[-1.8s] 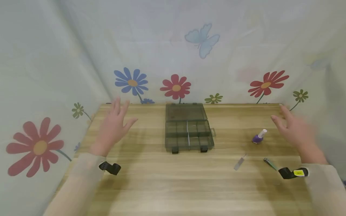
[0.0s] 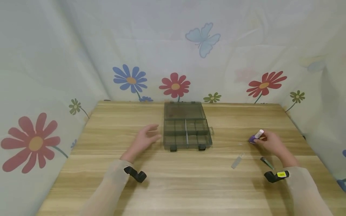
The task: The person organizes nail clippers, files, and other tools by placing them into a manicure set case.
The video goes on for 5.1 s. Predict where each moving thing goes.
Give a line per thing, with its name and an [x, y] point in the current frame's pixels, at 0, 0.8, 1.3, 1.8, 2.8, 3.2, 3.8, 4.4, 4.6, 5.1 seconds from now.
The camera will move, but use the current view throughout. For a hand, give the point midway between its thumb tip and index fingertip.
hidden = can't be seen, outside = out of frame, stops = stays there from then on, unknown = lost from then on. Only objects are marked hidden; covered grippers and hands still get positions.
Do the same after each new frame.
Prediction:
purple nail polish bottle with white cap: [256, 137] [256, 135] [252, 129] [242, 124] [218, 117] [211, 117] [204, 120] [198, 123] stops
right hand: [249, 139] [248, 137] [245, 132] [235, 126] [213, 120] [207, 120] [201, 122] [197, 125] [197, 124] [204, 123]

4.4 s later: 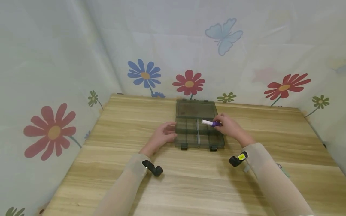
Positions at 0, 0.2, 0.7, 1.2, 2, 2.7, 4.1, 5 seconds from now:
metal nail clippers: [284, 171] [284, 171] [284, 171] [284, 171] [284, 171] [284, 171] [283, 168] [280, 163]
right hand: [210, 125] [210, 124] [217, 124] [228, 126] [239, 133] [251, 142] [274, 159] [273, 163]

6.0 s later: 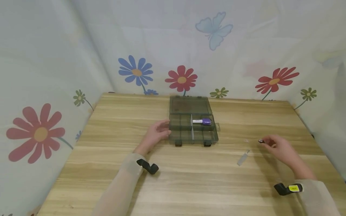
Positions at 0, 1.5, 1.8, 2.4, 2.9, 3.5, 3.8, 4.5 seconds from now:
metal nail clippers: [262, 142] [235, 124] [232, 123] [219, 120] [210, 119] [203, 118] [200, 118] [188, 119]
right hand: [256, 142] [229, 126] [226, 124] [215, 122] [206, 120] [199, 120] [196, 119] [185, 120]

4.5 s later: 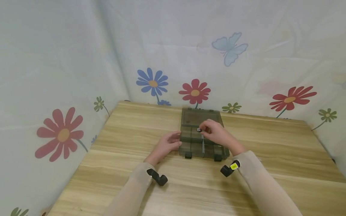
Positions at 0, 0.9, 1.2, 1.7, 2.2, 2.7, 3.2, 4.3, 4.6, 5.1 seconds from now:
metal nail clippers: [200, 130] [193, 133] [194, 137] stops
right hand: [196, 131] [190, 132] [191, 132] [197, 131] [202, 132] [210, 133] [218, 135] [233, 145] [238, 148] [247, 154]

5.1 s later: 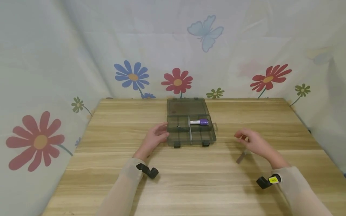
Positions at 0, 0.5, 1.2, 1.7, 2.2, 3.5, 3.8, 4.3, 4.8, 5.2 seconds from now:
flat silver nail file: [241, 157] [241, 157] [242, 156] [239, 155] [237, 154] [230, 143] [225, 138] [222, 134] [215, 132] [207, 131]
right hand: [231, 138] [236, 144] [237, 154] [239, 154] [237, 154] [230, 142] [227, 140] [221, 135] [215, 133] [208, 132]

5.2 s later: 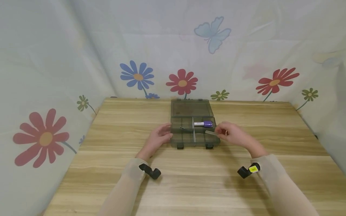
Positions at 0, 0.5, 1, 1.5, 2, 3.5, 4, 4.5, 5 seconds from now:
flat silver nail file: [211, 133] [201, 132] [191, 132] [183, 133] [177, 133] [182, 140] stops
right hand: [212, 134] [202, 134] [193, 133] [184, 133] [178, 134] [198, 130] [211, 129] [225, 131] [236, 134]

